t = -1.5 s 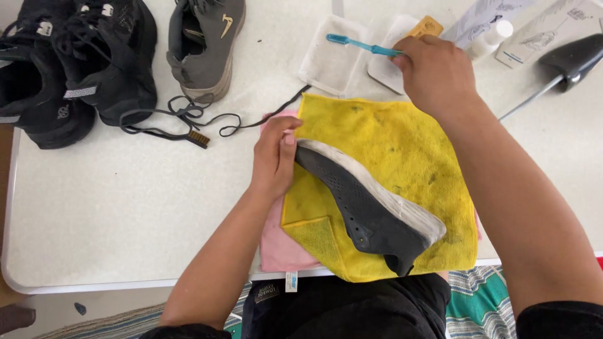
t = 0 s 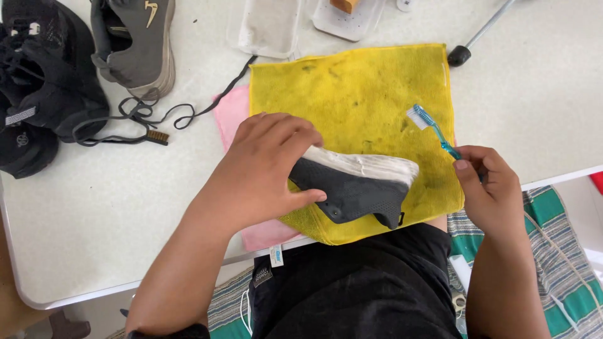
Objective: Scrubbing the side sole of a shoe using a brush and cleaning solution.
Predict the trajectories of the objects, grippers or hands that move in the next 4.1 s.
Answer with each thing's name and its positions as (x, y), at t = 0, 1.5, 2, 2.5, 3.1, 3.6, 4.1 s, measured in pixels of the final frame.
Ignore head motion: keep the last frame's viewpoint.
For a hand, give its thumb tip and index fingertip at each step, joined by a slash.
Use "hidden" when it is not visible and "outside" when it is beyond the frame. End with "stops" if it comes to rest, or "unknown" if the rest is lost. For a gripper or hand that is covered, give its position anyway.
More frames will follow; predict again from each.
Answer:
dark gray sneaker with white sole: (349, 184) (329, 138) (333, 148) (371, 143) (370, 143) (370, 142) (363, 142)
teal toothbrush: (445, 143) (445, 158) (452, 182) (425, 188) (469, 57) (442, 112) (453, 117)
left hand: (318, 198)/(313, 144) (269, 94)/(260, 77) (321, 73)/(320, 50) (386, 60)/(398, 45) (332, 157)/(327, 149) (336, 168)/(323, 159) (323, 158)/(325, 163)
right hand: (462, 161)/(457, 152) (448, 157)/(465, 137) (460, 177)/(468, 164) (437, 183)/(445, 181) (488, 56)/(506, 89) (456, 106)/(470, 123) (462, 113)/(468, 130)

